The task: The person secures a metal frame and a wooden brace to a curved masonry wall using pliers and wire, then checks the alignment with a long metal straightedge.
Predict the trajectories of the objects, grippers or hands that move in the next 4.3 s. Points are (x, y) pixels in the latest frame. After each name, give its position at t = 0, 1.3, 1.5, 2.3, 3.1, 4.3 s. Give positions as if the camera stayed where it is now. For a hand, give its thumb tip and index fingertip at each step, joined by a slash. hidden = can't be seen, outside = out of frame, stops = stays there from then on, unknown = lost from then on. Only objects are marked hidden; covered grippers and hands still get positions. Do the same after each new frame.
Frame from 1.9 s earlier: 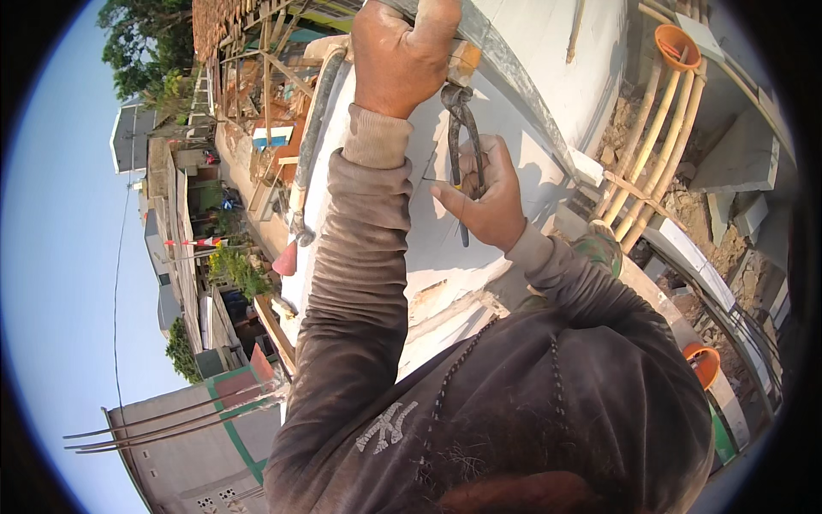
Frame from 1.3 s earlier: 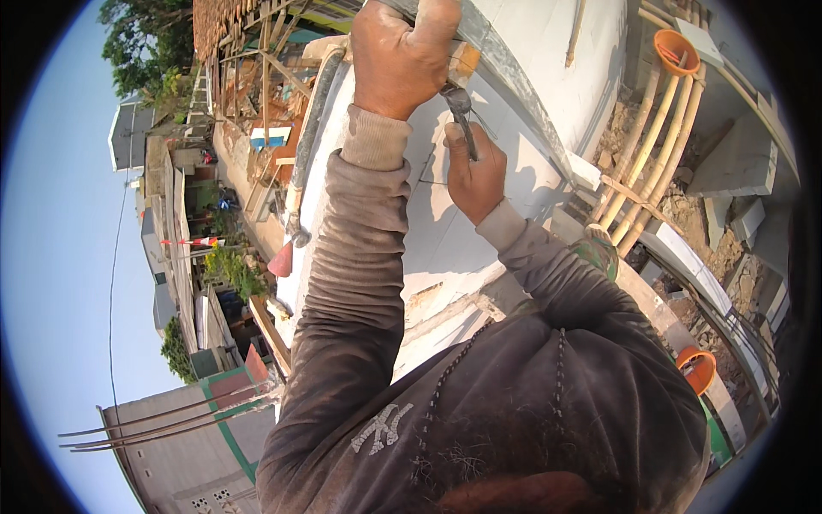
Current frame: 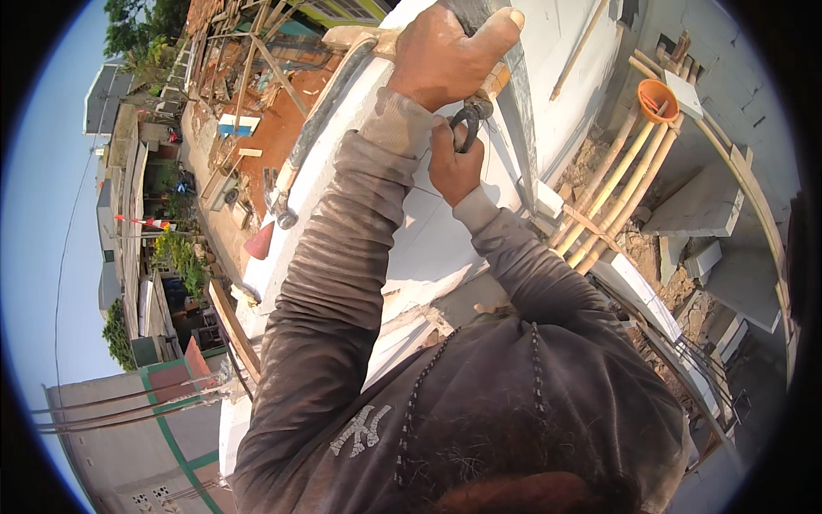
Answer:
metal pincer pliers: (467, 126) (517, 196) (567, 240) hidden (608, 334) (633, 296)
left hand: (495, 43)/(494, 36) (529, 35)/(487, 40) (522, 46)/(479, 25) (507, 107)/(450, 54) (507, 136)/(480, 118) (406, 95)/(440, 67)
right hand: (435, 123)/(436, 148) (511, 203)/(500, 234) (559, 243)/(554, 256) (580, 343)/(582, 342) (598, 334)/(595, 343) (619, 316)/(623, 315)

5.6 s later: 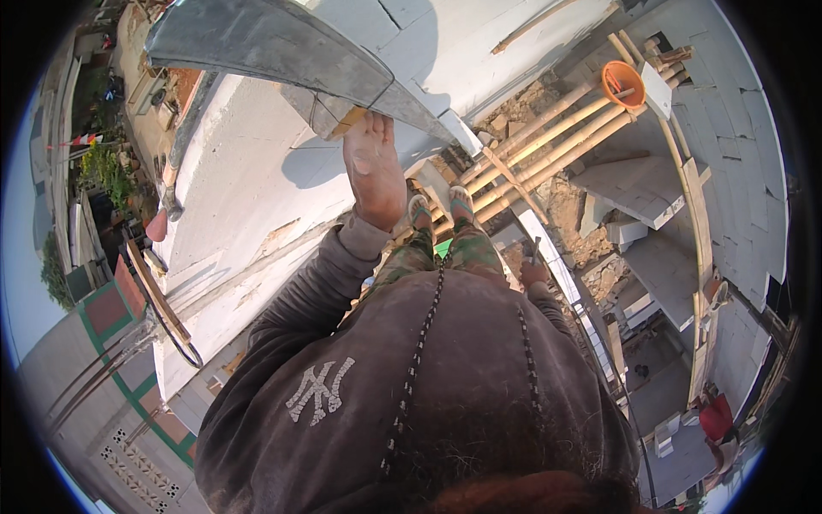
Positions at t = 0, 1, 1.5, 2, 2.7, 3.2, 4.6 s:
metal pincer pliers: (534, 256) (378, 190) (337, 191) (218, 185) (200, 100) (129, 175) (288, 376)
claw hammer: (184, 135) (184, 135) (184, 135) (184, 135) (203, 110) (140, 188) (245, 333)
wooden batten: (158, 292) (158, 292) (158, 292) (158, 292) (160, 283) (107, 364) (262, 294)
bundle of black tie wire: (161, 315) (161, 315) (161, 315) (161, 315) (158, 286) (126, 340) (193, 285)
left hand: (358, 159)/(367, 101) (349, 191)/(369, 180) (254, 244)/(260, 235) (158, 346)/(153, 335) (177, 281)/(158, 287) (118, 346)/(118, 339) (285, 360)/(234, 311)
right hand: (524, 258)/(520, 270) (370, 205)/(381, 209) (332, 211)/(339, 204) (223, 203)/(228, 190) (214, 100)/(199, 87) (153, 178)/(132, 164) (265, 366)/(234, 269)

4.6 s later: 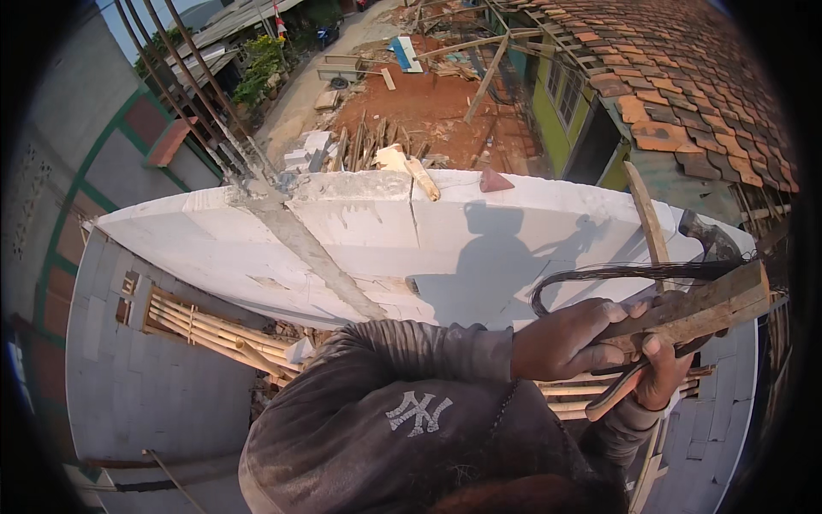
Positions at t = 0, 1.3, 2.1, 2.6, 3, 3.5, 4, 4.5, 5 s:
claw hammer: (668, 321) (493, 500) (436, 481) (437, 484) (429, 501) hidden hidden hidden hidden
wooden batten: (681, 315) (501, 489) (420, 475) (423, 475) (422, 489) (408, 500) (402, 497) (387, 481) (373, 450)
bundle of black tie wire: (629, 272) (468, 483) hidden hidden hidden hidden hidden hidden hidden
red conical plumb bob: (495, 181) (498, 188) (534, 359) (516, 369) (552, 417) (551, 476) (562, 480) (575, 458) (540, 452)
small wooden string spool: (423, 179) (530, 130) (546, 355) (524, 368) (564, 418) (575, 437) (584, 455) (592, 471) hidden
left hand: (611, 364)/(626, 310) (549, 93)/(524, 105) (558, 355)/(549, 351) (537, 369)/(532, 366) (571, 420)/(569, 417) (561, 486)/(560, 481) (573, 496)/(573, 492) (588, 474)/(588, 466) (555, 471)/(562, 457)
right hand: (653, 346)/(670, 297) (508, 487)/(494, 493) (429, 472)/(415, 480) (430, 474)/(414, 479) (428, 486)/(410, 486) (413, 500)/(395, 497) (408, 497)/(387, 491) (393, 484)/(375, 474) (382, 439)/(373, 433)

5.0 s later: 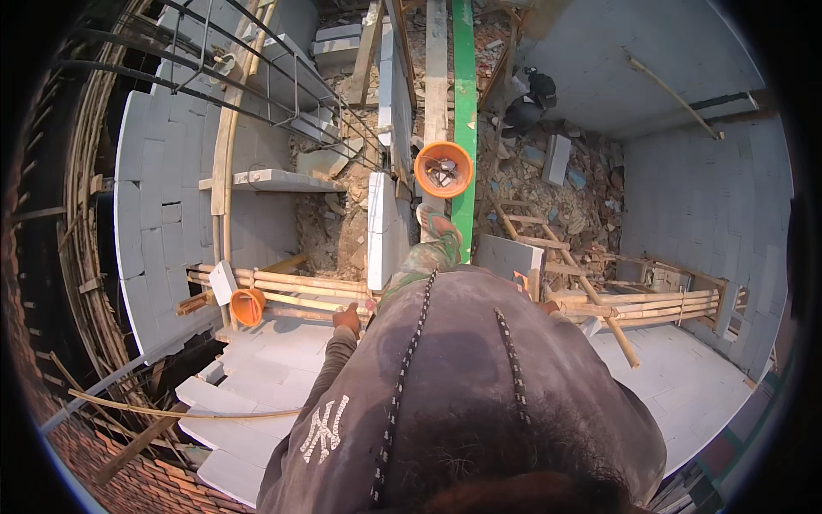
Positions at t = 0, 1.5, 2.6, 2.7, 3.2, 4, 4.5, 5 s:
claw hammer: hidden hidden hidden hidden hidden (522, 0) outside outside
wooden batten: (534, 285) (539, 212) (522, 95) (521, 89) (533, 51) (523, 15) outside outside
red conical plumb bob: (371, 305) (360, 226) (360, 191) (361, 191) (356, 190) hidden hidden hidden
left hand: (354, 300)/(348, 306) (352, 211)/(350, 217) (321, 200)/(336, 213) (317, 201)/(334, 214) (326, 211)/(344, 218) (350, 149)/(360, 161) outside/(372, 4) outside
right hand: (527, 305)/(534, 305) (538, 232)/(543, 237) (517, 92)/(531, 102) (518, 87)/(531, 96) (527, 46)/(538, 55) (527, 21)/(533, 24) outside outside

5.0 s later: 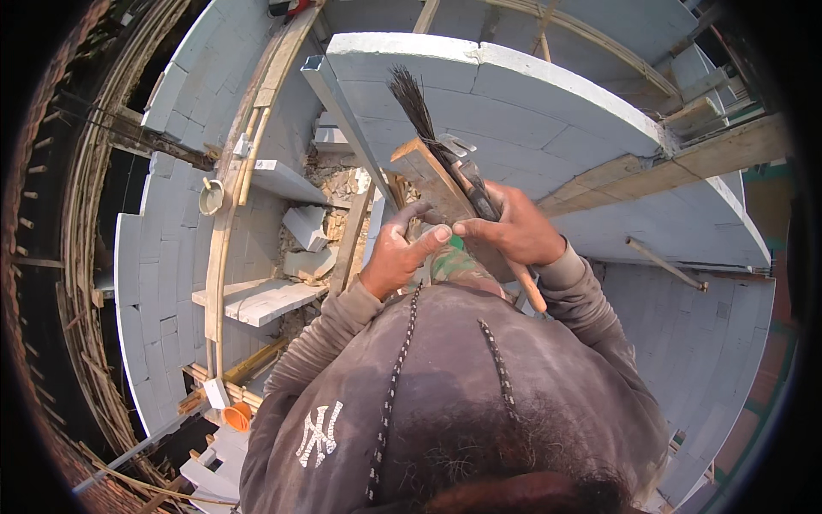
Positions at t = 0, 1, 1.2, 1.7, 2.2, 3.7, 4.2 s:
metal pincer pliers: (473, 186) (535, 99) (593, 92) (595, 104) (634, 96) (659, 138) (659, 138)
claw hammer: (491, 225) (550, 93) (601, 76) (604, 94) stops
wooden batten: (443, 199) (464, 130) (442, 128) (437, 148) (440, 157) (447, 112) (488, 60)
bundle of black tie wire: (430, 135) (453, 63) (431, 64) (429, 82) (440, 98) (427, 55) (433, 80)
small wooden string spool: hidden (446, 158) (424, 152) (419, 170) (419, 191) (444, 162) (422, 147)
left hand: (446, 232)/(437, 212) (438, 113)/(442, 117) (416, 110)/(421, 114) (414, 125)/(421, 132) (415, 132)/(420, 136) (456, 104)/(452, 117) (404, 75)/(421, 102)
right hand: (462, 221)/(461, 200) (523, 114)/(527, 114) (589, 104)/(589, 83) (592, 117)/(587, 94) (619, 101)/(630, 97) (478, 169)/(477, 138) (496, 119)/(492, 103)

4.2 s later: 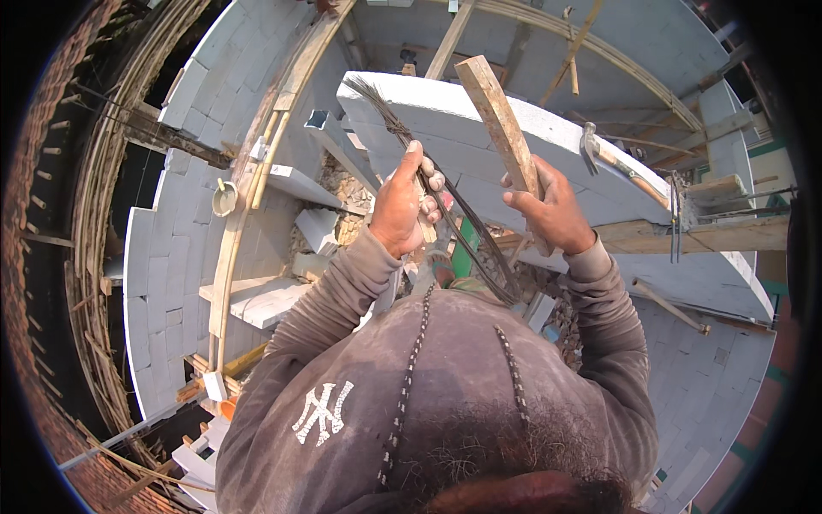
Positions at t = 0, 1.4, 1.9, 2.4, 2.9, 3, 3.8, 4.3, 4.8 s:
wooden batten: (505, 144) (518, 71) (515, 72) (481, 100) (470, 102) (483, 123) stops
bundle of black tie wire: (437, 180) (459, 100) (456, 99) (431, 107) stops
small wooden string spool: (425, 224) (416, 140) (420, 143) (416, 208) (397, 265) (398, 264) (422, 280) (418, 291) (408, 261)
left hand: (413, 142)/(429, 172) (428, 101)/(427, 107) (433, 103)/(429, 110) (414, 173)/(414, 175) (383, 241)/(387, 242) (382, 245)/(387, 243) (409, 281)/(407, 274) (416, 293)/(417, 291) (379, 283)/(381, 283)
right hand: (506, 200)/(505, 175) (541, 111)/(544, 102) (537, 108)/(543, 96) (509, 124)/(519, 97) (511, 115)/(523, 97) (510, 111)/(524, 94) (410, 275)/(412, 277) (412, 311)/(414, 301) (401, 307)/(416, 281)

